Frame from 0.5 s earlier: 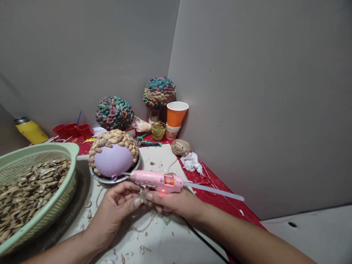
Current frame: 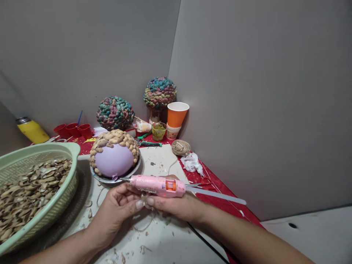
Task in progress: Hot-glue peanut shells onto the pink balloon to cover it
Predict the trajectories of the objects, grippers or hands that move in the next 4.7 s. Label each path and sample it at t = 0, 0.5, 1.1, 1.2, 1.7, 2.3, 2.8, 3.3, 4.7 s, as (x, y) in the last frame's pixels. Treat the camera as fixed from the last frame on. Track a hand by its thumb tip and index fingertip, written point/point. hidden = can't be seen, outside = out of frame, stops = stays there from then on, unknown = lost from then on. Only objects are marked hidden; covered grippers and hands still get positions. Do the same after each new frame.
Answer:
pink hot glue gun: (158, 186) (159, 186) (158, 181) (158, 181) (158, 185) (155, 199) (159, 199) (159, 187) hidden
peanut shell piece: (145, 199) (145, 199) (144, 198) (144, 198) (144, 201) (142, 202) (142, 200) (142, 195) (135, 189)
left hand: (145, 202)/(145, 189) (143, 200)/(142, 190) (145, 201)/(142, 193) (145, 202)/(142, 193) (145, 204)/(144, 191) (143, 203)/(141, 191) (142, 199)/(138, 191) (142, 201)/(138, 189) (136, 195)/(134, 182)
right hand: (145, 201)/(151, 205) (146, 198)/(145, 197) (145, 195)/(141, 195) (144, 196)/(145, 200) (143, 200)/(143, 200) (146, 202)/(157, 205) (146, 200)/(154, 205) (143, 195)/(143, 196) unknown

